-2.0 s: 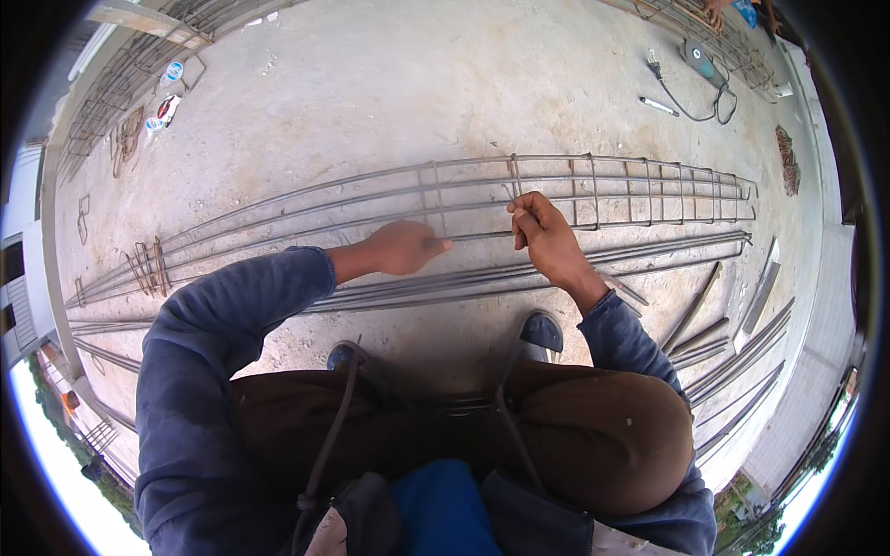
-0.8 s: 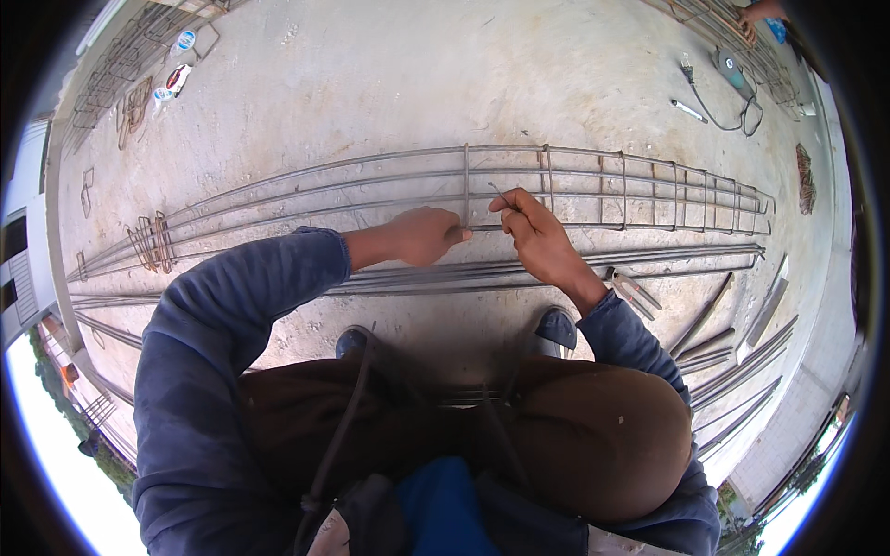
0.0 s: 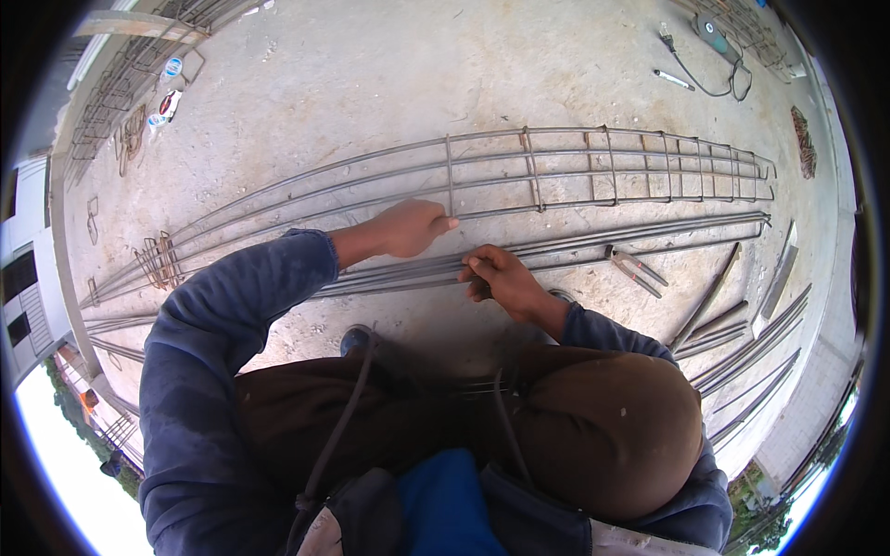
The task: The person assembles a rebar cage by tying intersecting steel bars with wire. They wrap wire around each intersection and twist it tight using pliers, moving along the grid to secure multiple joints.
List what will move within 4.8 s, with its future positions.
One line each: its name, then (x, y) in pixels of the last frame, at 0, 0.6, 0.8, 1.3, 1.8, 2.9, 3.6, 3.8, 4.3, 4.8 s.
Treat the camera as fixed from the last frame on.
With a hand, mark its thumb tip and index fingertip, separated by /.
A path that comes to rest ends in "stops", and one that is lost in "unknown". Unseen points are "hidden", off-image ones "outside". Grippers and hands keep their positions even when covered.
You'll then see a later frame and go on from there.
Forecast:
short piece of tie wire: (463, 264) (453, 231) (452, 231) (456, 229) (455, 247) (459, 229) (454, 224) (458, 223) (459, 224) (462, 236)
left hand: (457, 222)/(434, 232) (459, 226)/(445, 231) (458, 222)/(448, 229) (456, 225)/(446, 223) (456, 224)/(437, 206) (459, 223)/(452, 220) stops
right hand: (475, 259)/(465, 263) (455, 230)/(443, 237) (454, 236)/(446, 243) (466, 242)/(462, 248) (470, 260)/(472, 269) (461, 237)/(455, 240) (450, 226)/(451, 244) (454, 231)/(452, 242) (461, 234)/(458, 240) (454, 254)/(455, 266)

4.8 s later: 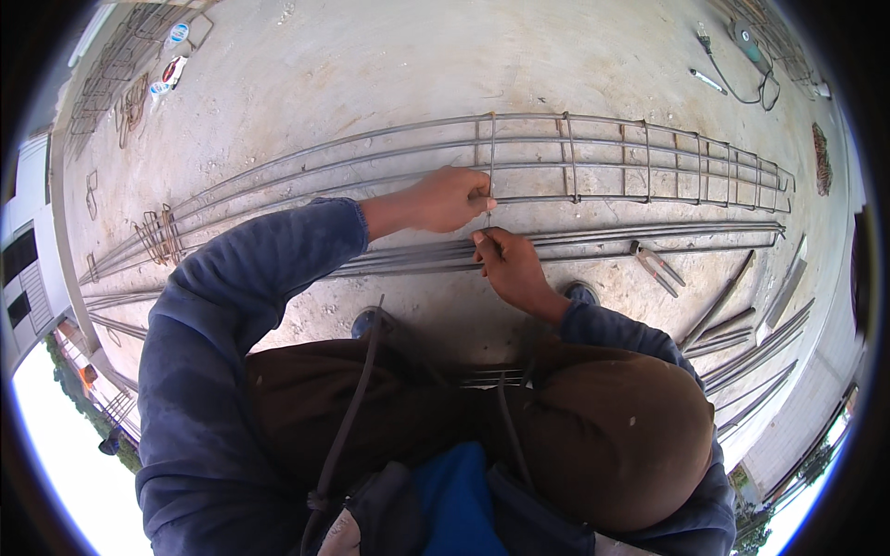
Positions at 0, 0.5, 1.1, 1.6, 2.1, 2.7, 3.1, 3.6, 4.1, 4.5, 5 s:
steel tying pliers: (656, 265) (656, 265) (656, 265) (656, 265) (656, 265) (657, 267) (552, 282) (503, 252) (496, 245) (498, 254) (478, 193)
short piece of tie wire: (488, 220) (484, 217) (500, 210) (491, 210) (485, 209) (489, 208) (487, 207) (502, 210) (505, 205) (501, 201) (504, 191)
left hand: (495, 205)/(477, 207) (498, 204)/(479, 208) (498, 203)/(478, 204) (492, 205)/(477, 205) (488, 203)/(471, 206) (491, 201)/(474, 210) (498, 200)/(483, 210) (505, 203)/(494, 207) (507, 203)/(495, 207) (508, 189)/(499, 198) (516, 166)/(513, 189)
right hand: (479, 238)/(478, 250) (467, 226)/(466, 248) (501, 217)/(504, 229) (495, 223)/(505, 210) (534, 223)/(540, 225) (645, 290)/(654, 286) (579, 321)/(583, 317) (519, 299)/(518, 269) (508, 281)/(523, 269) (544, 288)/(555, 241) (565, 179)/(548, 148)

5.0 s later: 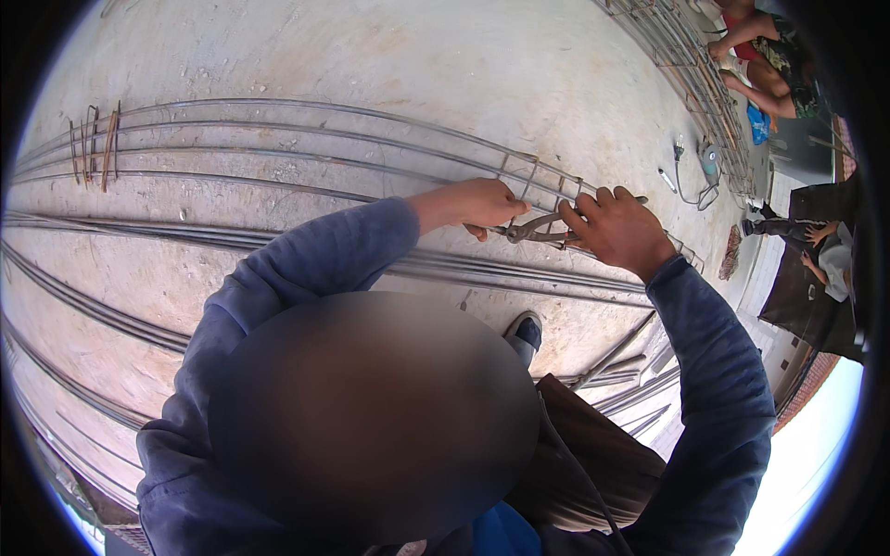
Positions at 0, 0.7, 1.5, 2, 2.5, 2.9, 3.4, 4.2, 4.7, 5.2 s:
steel tying pliers: (545, 231) (512, 277) (495, 272) (514, 270) stops
short piece of tie wire: (509, 224) (500, 232) (491, 228) hidden hidden hidden hidden hidden hidden hidden
left hand: (525, 206)/(505, 222) (516, 211)/(502, 222) (514, 210)/(493, 214) (309, 260)/(309, 259) (255, 380)/(262, 371) (178, 377)/(186, 344) (563, 353)/(592, 305) (586, 306)/(599, 285) (581, 262)/(589, 262) (577, 293)/(579, 286)
right hand: (573, 233)/(568, 205) (504, 297)/(497, 310) (466, 300)/(476, 300) (621, 392)/(611, 391) (578, 267)/(573, 245) (606, 240)/(599, 217) (616, 310)/(600, 284) (607, 362)/(626, 336) (606, 342)/(611, 312) (606, 360)/(612, 323)

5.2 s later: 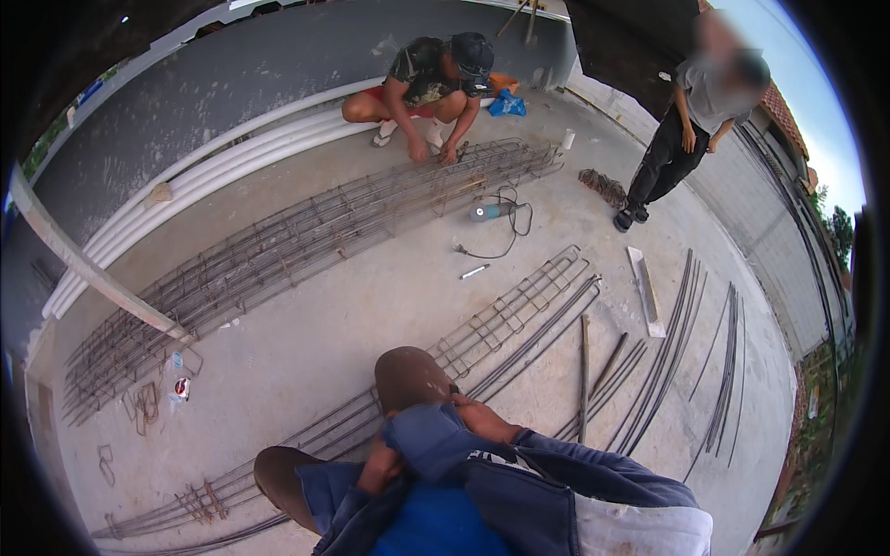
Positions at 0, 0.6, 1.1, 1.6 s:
small blue lighter: hidden (511, 376) (661, 215) (684, 180)
left hand: (405, 423)/(409, 417) (395, 432)/(391, 415) (280, 451)/(271, 436) (284, 432)/(278, 422)
right hand: (447, 431)/(436, 415) (511, 372)/(507, 375) (668, 220)/(663, 220) (692, 188)/(692, 192)

